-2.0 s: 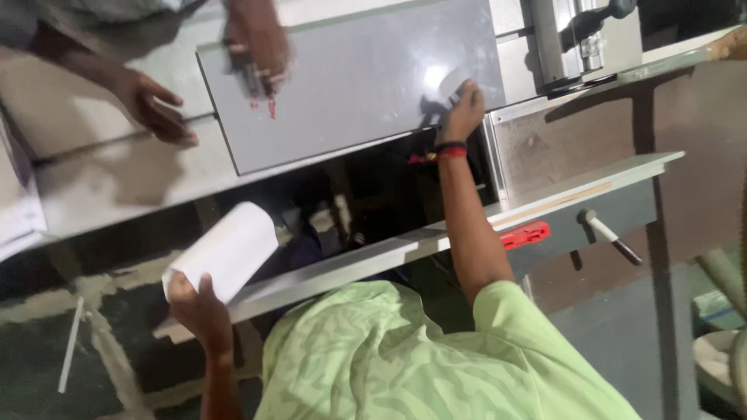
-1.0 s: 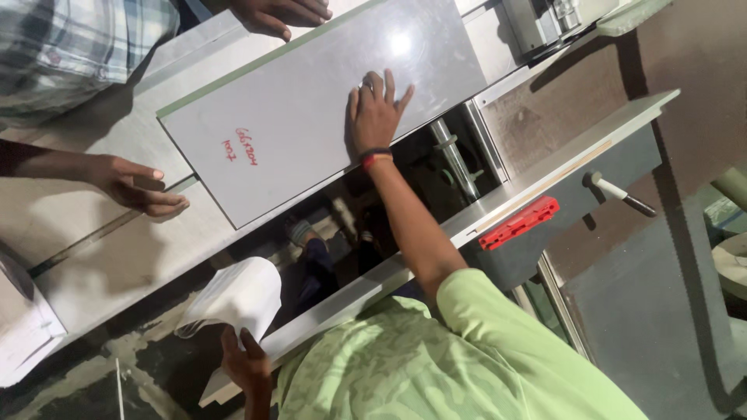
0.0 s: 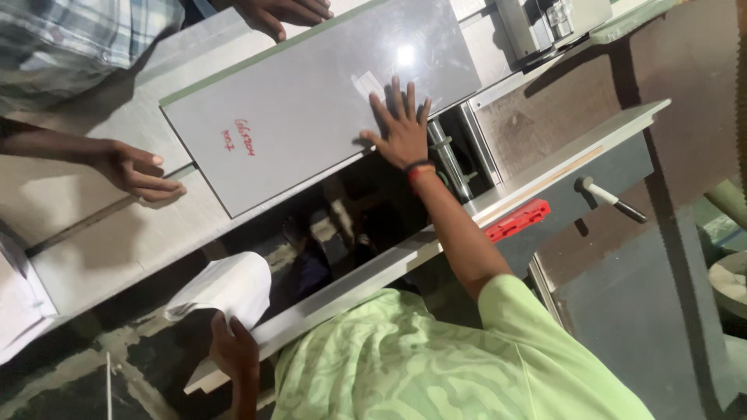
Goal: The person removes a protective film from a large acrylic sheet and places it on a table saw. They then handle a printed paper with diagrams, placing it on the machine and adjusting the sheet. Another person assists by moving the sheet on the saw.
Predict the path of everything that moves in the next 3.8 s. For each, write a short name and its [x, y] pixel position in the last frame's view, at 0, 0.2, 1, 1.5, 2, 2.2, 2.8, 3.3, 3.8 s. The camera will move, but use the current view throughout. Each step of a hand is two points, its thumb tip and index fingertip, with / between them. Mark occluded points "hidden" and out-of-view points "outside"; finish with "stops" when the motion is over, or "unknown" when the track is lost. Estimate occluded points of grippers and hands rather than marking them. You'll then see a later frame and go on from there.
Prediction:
white printed label sheets: [225, 291] [225, 292] [222, 296] [224, 299] [220, 308] [221, 313] [222, 317] [385, 281] [482, 265]
left hand: [231, 317]/[218, 312] [233, 318]/[221, 312] [232, 321]/[220, 312] [236, 311]/[219, 300] [232, 310]/[216, 299] [232, 313]/[216, 302] [227, 320]/[210, 310] [356, 337]/[340, 316] [448, 295]/[432, 250]
right hand: [360, 134]/[372, 92] [364, 132]/[386, 89] [352, 137]/[361, 87] [354, 109]/[372, 64] [391, 168]/[392, 149] [418, 204]/[418, 189] [448, 386]/[379, 359] [454, 242]/[424, 239] [529, 234]/[510, 218]

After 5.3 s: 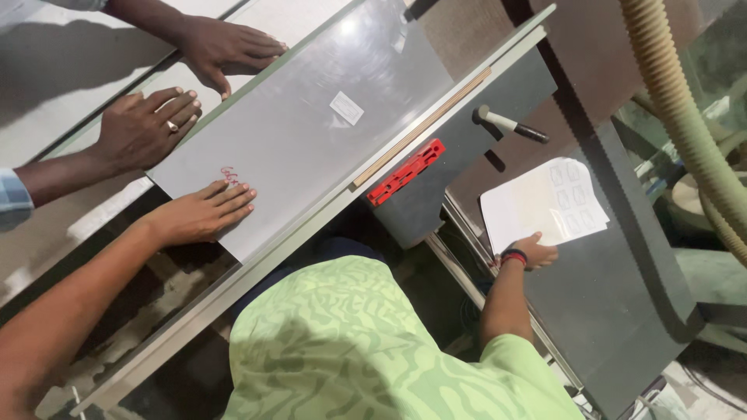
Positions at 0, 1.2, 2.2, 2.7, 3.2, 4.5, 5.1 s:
grey glossy rectangular panel: [309, 131] [385, 55] outside outside outside hidden hidden
white printed label sheets: [542, 207] [543, 208] [527, 213] [523, 213] [524, 209] [540, 194] [540, 196]
left hand: [216, 231]/[251, 206] [312, 139]/[344, 117] [468, 12]/[487, 7] outside [355, 111]/[355, 110] [262, 243]/[232, 228] [263, 241]/[231, 227]
right hand: [544, 229]/[559, 246] [543, 226]/[562, 245] [528, 231]/[546, 244] [523, 233]/[541, 243] [526, 229]/[542, 243] [542, 219]/[550, 236] [542, 219]/[541, 230]

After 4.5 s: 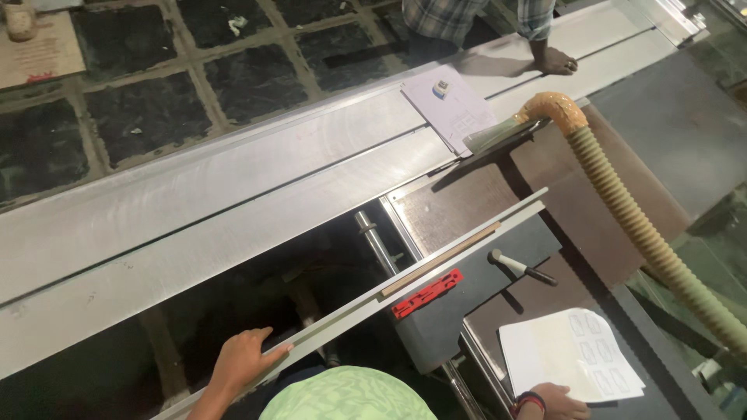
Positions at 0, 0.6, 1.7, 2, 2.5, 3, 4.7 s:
right hand: [575, 386]/[588, 409] [573, 384]/[575, 399] [575, 388]/[588, 410] stops

